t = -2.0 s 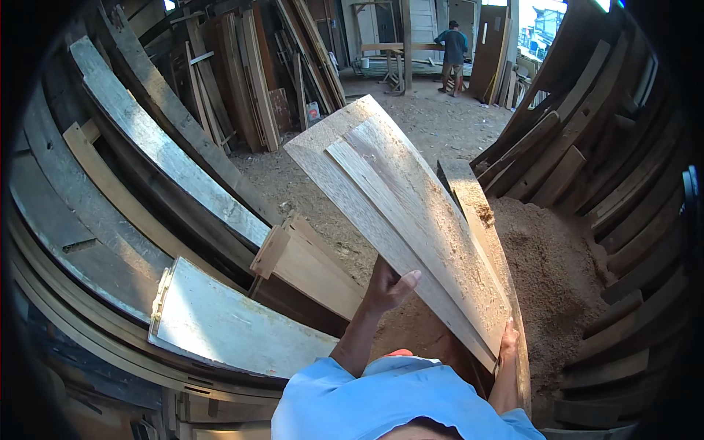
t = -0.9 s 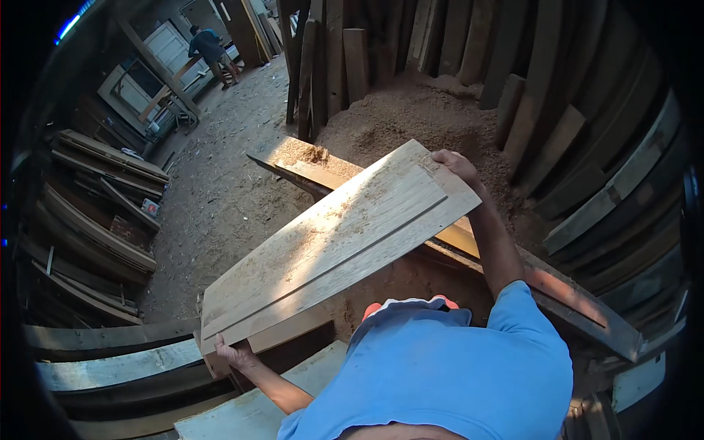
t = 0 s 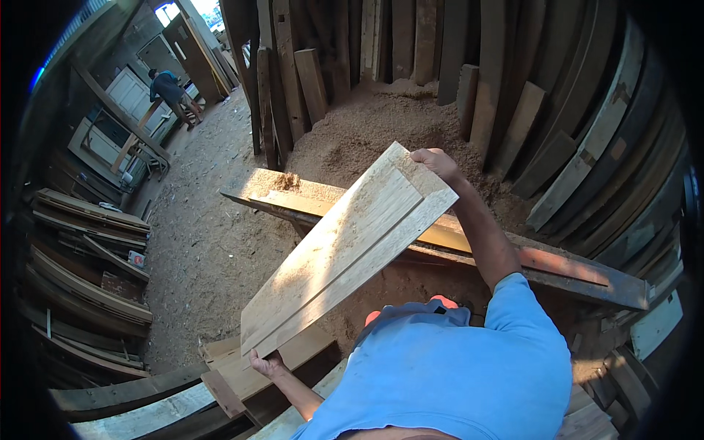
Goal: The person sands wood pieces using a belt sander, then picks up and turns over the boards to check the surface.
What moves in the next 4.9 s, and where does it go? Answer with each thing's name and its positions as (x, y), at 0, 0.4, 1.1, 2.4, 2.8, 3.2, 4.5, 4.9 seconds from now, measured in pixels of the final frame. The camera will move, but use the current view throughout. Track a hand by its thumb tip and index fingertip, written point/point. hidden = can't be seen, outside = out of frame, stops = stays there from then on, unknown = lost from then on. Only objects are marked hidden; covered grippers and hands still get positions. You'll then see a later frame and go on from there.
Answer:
large pale raised wooden panel: (347, 242) (344, 239) (347, 235) (277, 198) (315, 149) (321, 149) (304, 228) (356, 289)
left hand: (252, 348)/(250, 335) (248, 347)/(247, 334) (287, 340)/(291, 331) (239, 234)/(209, 214) (284, 165)/(223, 139) (291, 174)/(225, 149) (146, 273)/(168, 241) (257, 332)/(257, 320)
right hand: (410, 156)/(404, 167) (413, 153)/(403, 163) (385, 144)/(400, 171) (428, 238)/(427, 246) (432, 241)/(429, 250) (434, 240)/(430, 249) (455, 254)/(449, 258) (468, 252)/(465, 252)

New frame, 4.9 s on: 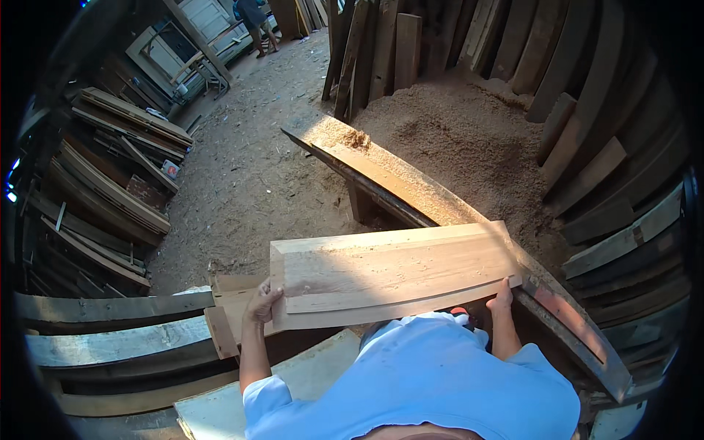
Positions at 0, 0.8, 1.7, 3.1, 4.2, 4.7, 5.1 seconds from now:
large pale raised wooden panel: (394, 273) (329, 297) (342, 293) (304, 308) (375, 243) (385, 160) (386, 151)
long narrow yellowish wood strip: (468, 218) (468, 218) (458, 230) (435, 221) (448, 227) (438, 211) (426, 197)
left hand: (281, 286)/(284, 273) (246, 390)/(252, 384) (268, 369)/(273, 364) (226, 376)/(252, 359) (309, 321)/(311, 317) (330, 218)/(332, 218) (332, 204)/(333, 206)
right hand: (507, 276)/(503, 274) (399, 246)/(396, 252) (481, 261)/(493, 232) (492, 261)/(497, 239) (485, 269)/(494, 248) (487, 271)/(496, 249) (477, 268)/(487, 237)

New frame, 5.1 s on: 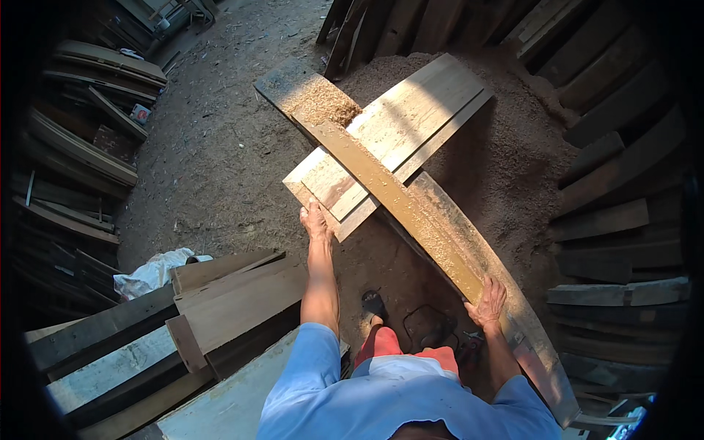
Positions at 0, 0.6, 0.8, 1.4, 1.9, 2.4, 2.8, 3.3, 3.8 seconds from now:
small grooved brown wood block: (186, 343) (186, 343) (186, 343) (186, 343) (192, 338) (246, 291) (287, 249) (332, 220) (328, 220)
long narrow yellowish wood strip: (445, 255) (449, 254) (455, 247) (444, 208) (426, 186) (424, 199) (421, 205) stops
left hand: (311, 196)/(312, 197) (322, 188)/(323, 187) (325, 186)/(327, 184) (274, 301)/(252, 298) (199, 344)/(189, 351) (242, 307)/(253, 290) (290, 257)/(287, 244) (334, 226)/(327, 219) (328, 217)/(319, 217)
right hand: (469, 302)/(490, 274) (472, 302)/(491, 271) (474, 295)/(494, 261) (457, 243)/(476, 218) (428, 203)/(451, 189) (410, 206)/(433, 181) (406, 211)/(431, 185) stops

